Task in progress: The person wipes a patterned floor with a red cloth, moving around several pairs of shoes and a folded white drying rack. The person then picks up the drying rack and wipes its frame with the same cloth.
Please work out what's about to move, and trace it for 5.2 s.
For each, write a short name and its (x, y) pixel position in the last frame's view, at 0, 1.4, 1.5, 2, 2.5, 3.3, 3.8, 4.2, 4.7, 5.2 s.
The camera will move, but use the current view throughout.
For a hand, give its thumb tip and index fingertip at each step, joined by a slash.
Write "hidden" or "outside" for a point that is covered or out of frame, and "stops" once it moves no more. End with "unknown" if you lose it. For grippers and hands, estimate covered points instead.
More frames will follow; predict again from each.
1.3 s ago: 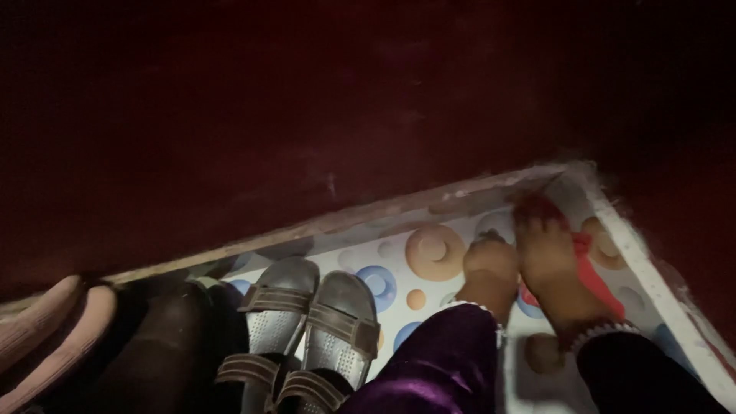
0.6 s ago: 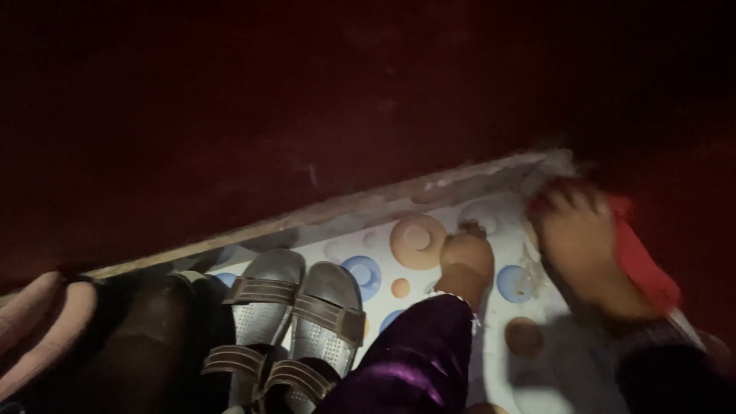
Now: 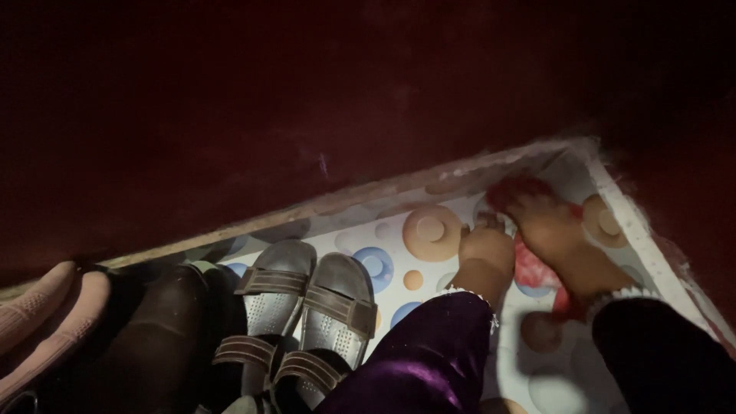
red cloth: (532, 247) (473, 307) (479, 308) (531, 365) (579, 378) (594, 375) outside outside outside outside
left hand: (500, 254)/(502, 230) (461, 273)/(459, 263) (472, 306)/(471, 281) (510, 335)/(516, 304) (527, 368)/(529, 332) outside/(581, 387) outside outside outside outside
right hand: (513, 220)/(493, 192) (420, 312)/(442, 278) (445, 305)/(462, 272) (476, 352)/(502, 326) (542, 365)/(568, 339) (567, 346)/(590, 317) outside outside outside outside

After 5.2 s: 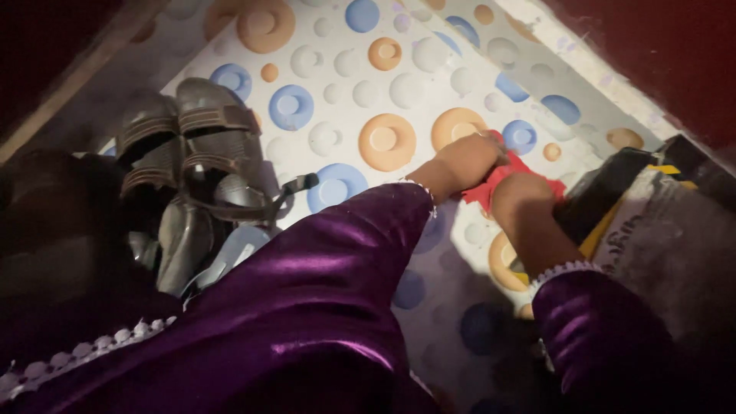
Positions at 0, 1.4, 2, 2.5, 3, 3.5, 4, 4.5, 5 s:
red cloth: (504, 178) (403, 162) (385, 166) (326, 140) (319, 131) (323, 96) (310, 106) (250, 96) outside
brown strapped sandal: (222, 152) (222, 152) (222, 152) (222, 152) (222, 152) (212, 145) (148, 142) (76, 90) outside
left hand: (492, 169)/(500, 169) (385, 157)/(387, 159) (348, 156)/(350, 148) (306, 143)/(304, 143) (283, 117)/(284, 110) (251, 126)/(231, 101) (204, 124)/(153, 94) (146, 38)/(128, 24) outside
right hand: (500, 196)/(505, 192) (421, 170)/(410, 148) (397, 162)/(384, 138) (325, 172)/(312, 132) (315, 135)/(338, 122) (287, 129)/(274, 102) (294, 119)/(268, 101) (177, 50)/(156, 28) outside

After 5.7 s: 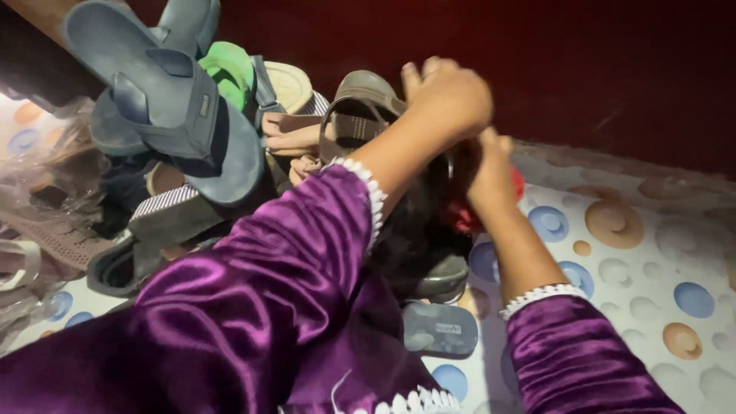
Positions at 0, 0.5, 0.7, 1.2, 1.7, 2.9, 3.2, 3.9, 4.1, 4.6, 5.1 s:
red cloth: (483, 205) (566, 235) (628, 259) (612, 272) (555, 228) (548, 388) (561, 405) (593, 373) (589, 376) outside outside
brown strapped sandal: (368, 132) (370, 153) stops
left hand: (471, 120)/(463, 97) (580, 165)/(574, 144) (596, 198)/(599, 176) (494, 270)/(498, 243) (515, 225)/(512, 199) (537, 344)/(533, 333) (559, 335)/(554, 330) (577, 339)/(582, 315) (566, 329)/(573, 318) outside/(528, 398) outside
right hand: (460, 146)/(462, 128) (584, 174)/(584, 152) (644, 226)/(648, 198) (601, 248)/(629, 240) (517, 217)/(521, 199) (526, 364)/(510, 354) (554, 376)/(529, 359) (576, 345)/(561, 328) (569, 348)/(554, 333) outside outside

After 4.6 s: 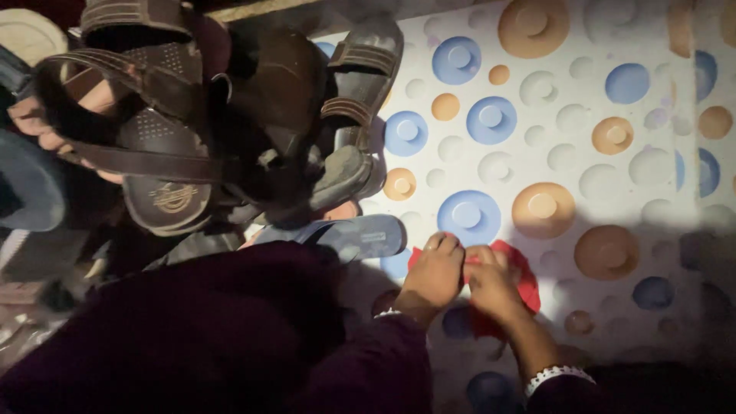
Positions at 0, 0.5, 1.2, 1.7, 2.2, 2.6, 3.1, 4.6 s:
red cloth: (500, 282) (528, 320) (524, 282) (450, 307) (449, 314) (380, 307) (435, 264) (363, 312)
left hand: (458, 270)/(463, 252) (471, 294)/(480, 280) (492, 303)/(500, 273) (398, 333)/(414, 308) (372, 346)/(368, 313) (342, 345)/(334, 307) (321, 326)/(317, 296) (351, 312)/(335, 285)
right hand: (471, 275)/(457, 271) (499, 300)/(478, 282) (542, 290)/(530, 265) (462, 327)/(449, 299) (441, 335)/(442, 317) (393, 317)/(389, 307) (428, 272)/(440, 227) (393, 336)/(379, 305)

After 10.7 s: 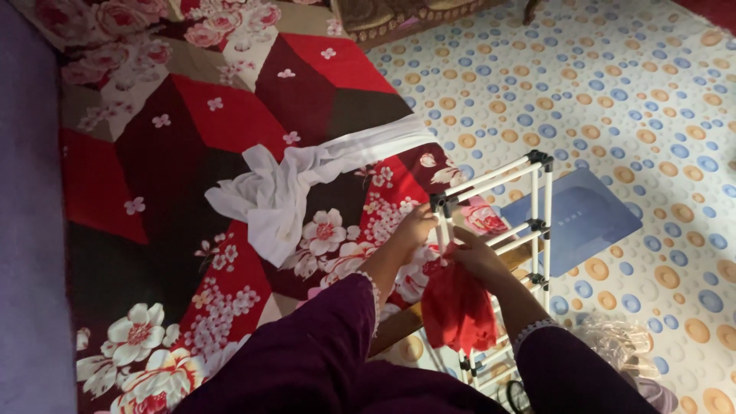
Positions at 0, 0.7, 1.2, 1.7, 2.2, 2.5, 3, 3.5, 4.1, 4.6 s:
red cloth: (458, 305) (454, 295) (474, 305) (523, 337) outside outside outside outside outside outside
white rack frame with black joints: (500, 247) (506, 253) (546, 271) (606, 316) (706, 384) outside outside outside outside outside
white rack frame with black joints: (491, 239) (494, 235) (496, 238) (493, 246) (509, 261) stops
left hand: (437, 222)/(442, 207) (436, 233)/(444, 217) (447, 194)/(443, 199) (462, 206)/(443, 203) outside outside outside outside outside outside
right hand: (449, 254)/(446, 230) (453, 235)/(452, 229) (499, 237)/(493, 236) (586, 297)/(575, 296) outside outside outside outside outside outside

